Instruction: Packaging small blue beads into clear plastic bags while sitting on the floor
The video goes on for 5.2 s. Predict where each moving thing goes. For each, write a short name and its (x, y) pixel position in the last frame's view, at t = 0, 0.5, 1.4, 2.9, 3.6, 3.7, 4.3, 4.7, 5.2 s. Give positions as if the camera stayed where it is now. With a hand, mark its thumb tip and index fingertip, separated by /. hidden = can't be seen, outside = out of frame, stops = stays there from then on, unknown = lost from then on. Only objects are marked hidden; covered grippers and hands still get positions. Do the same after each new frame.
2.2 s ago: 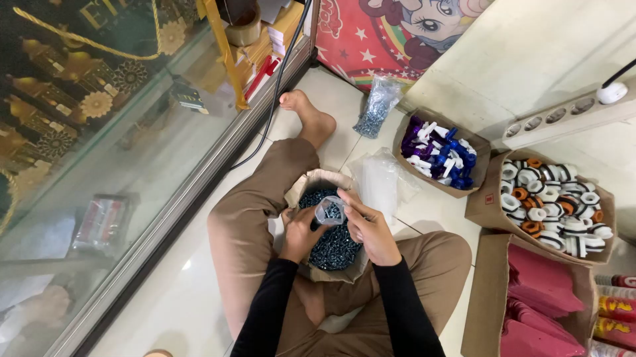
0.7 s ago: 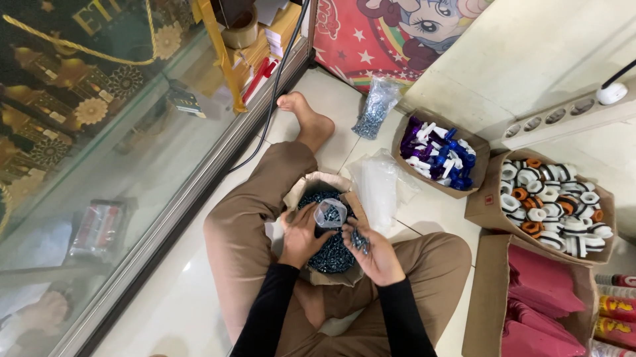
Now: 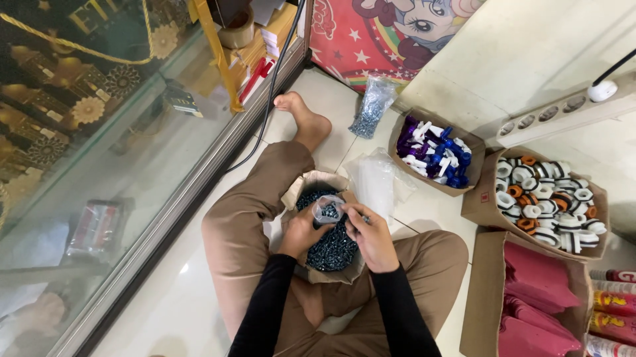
left hand: (337, 228)/(323, 199) (333, 224)/(327, 196) (315, 211)/(315, 193) (334, 225)/(330, 189) stops
right hand: (349, 210)/(340, 206) (357, 212)/(344, 202) (338, 206)/(327, 199) (335, 198)/(327, 190) (335, 205)/(329, 191) (332, 209)/(329, 196) (355, 216)/(348, 206) (333, 204)/(329, 199) (353, 214)/(348, 203)

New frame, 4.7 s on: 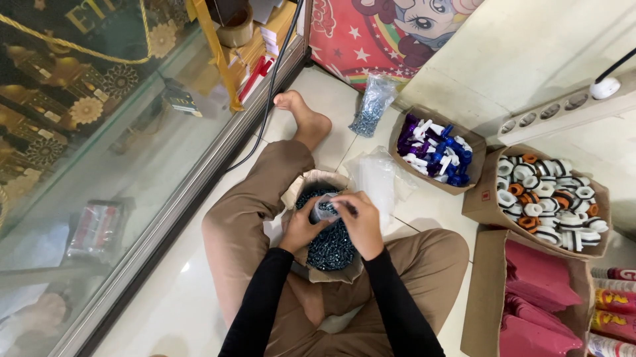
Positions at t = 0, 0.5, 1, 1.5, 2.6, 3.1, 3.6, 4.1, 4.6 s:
handful of blue beads: (357, 223) (357, 222) (357, 226) (357, 230) (360, 232) (359, 231) (357, 230) (352, 203) (364, 219)
right hand: (334, 204)/(330, 199) (354, 214)/(349, 202) (334, 204)/(332, 194) (356, 222)/(346, 207) (360, 211)/(352, 209) (332, 205)/(334, 185) (358, 223)/(349, 209) (349, 197)/(345, 180) (368, 206)/(363, 196)

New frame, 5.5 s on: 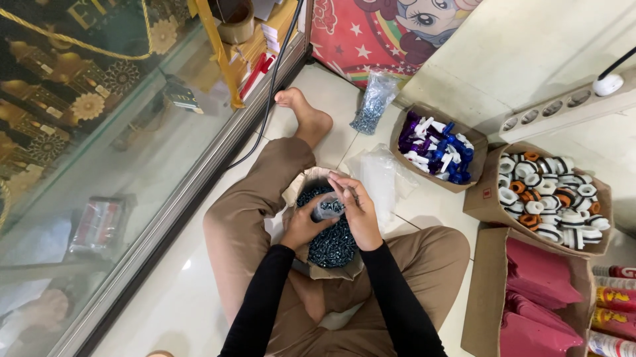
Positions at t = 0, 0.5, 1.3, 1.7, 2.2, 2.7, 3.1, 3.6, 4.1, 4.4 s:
handful of blue beads: hidden hidden hidden hidden hidden hidden hidden (331, 255) (342, 242) (351, 241)
right hand: (346, 189)/(337, 181) (349, 190)/(340, 183) (347, 197)/(336, 183) (338, 203)/(346, 180) (354, 224)/(352, 219) (337, 263)/(332, 249) (334, 267)/(328, 252) (324, 261)/(321, 256) (345, 236)/(337, 230) (352, 228)/(343, 224)

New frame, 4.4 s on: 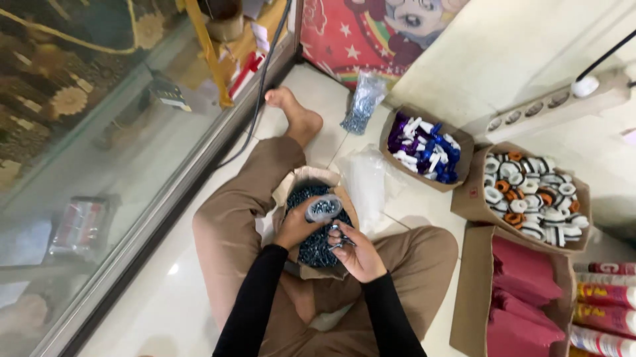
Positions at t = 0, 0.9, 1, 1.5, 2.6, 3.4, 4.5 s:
handful of blue beads: (341, 239) (339, 236) (339, 240) (342, 203) hidden (352, 229) hidden
right hand: (342, 226)/(333, 223) (342, 226)/(338, 216) (339, 231)/(333, 223) (343, 192)/(332, 183) (330, 211)/(326, 196) (351, 206)/(334, 211) (398, 192)/(388, 199)

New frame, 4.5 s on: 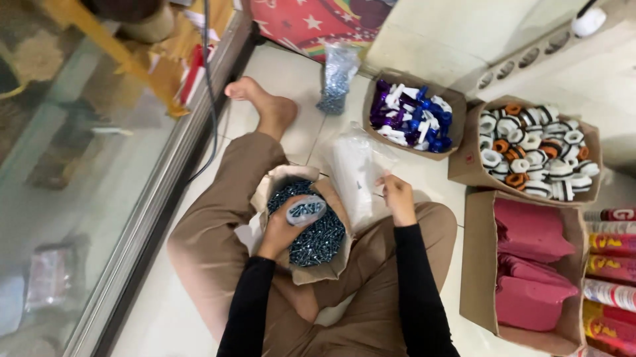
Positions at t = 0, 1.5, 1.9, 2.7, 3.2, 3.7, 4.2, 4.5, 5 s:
handful of blue beads: hidden hidden hidden (342, 242) (339, 226) (337, 234) stops
left hand: (316, 221)/(307, 198) (288, 201)/(279, 202) (290, 204)/(287, 189) (310, 222)/(294, 193) (317, 225)/(301, 198) (316, 224)/(301, 197) (315, 223)/(299, 197) (315, 224)/(299, 197) (312, 222)/(303, 201)
right hand: (385, 175)/(377, 183) (324, 199)/(334, 204) (317, 207)/(318, 204) (337, 229)/(326, 225) (315, 221)/(307, 208) (332, 225)/(320, 207) (335, 224)/(319, 220) (314, 199)/(296, 199) (333, 220)/(327, 221)

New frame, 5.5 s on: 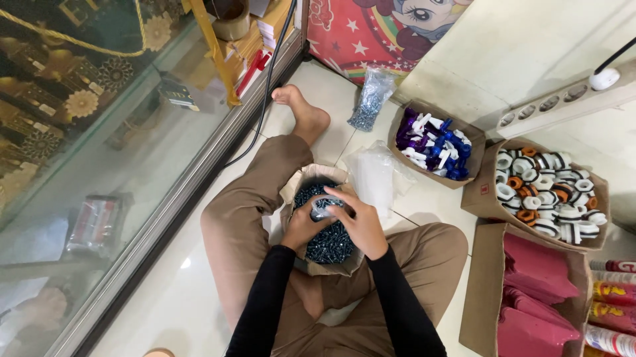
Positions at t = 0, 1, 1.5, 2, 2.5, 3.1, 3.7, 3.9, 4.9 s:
right hand: (324, 210)/(320, 190) (351, 216)/(341, 205) (349, 205)/(343, 190) (350, 206)/(346, 185) (356, 200)/(357, 183) (327, 253)/(320, 240) (321, 259)/(309, 244) (320, 256)/(311, 245) (356, 199)/(342, 200)

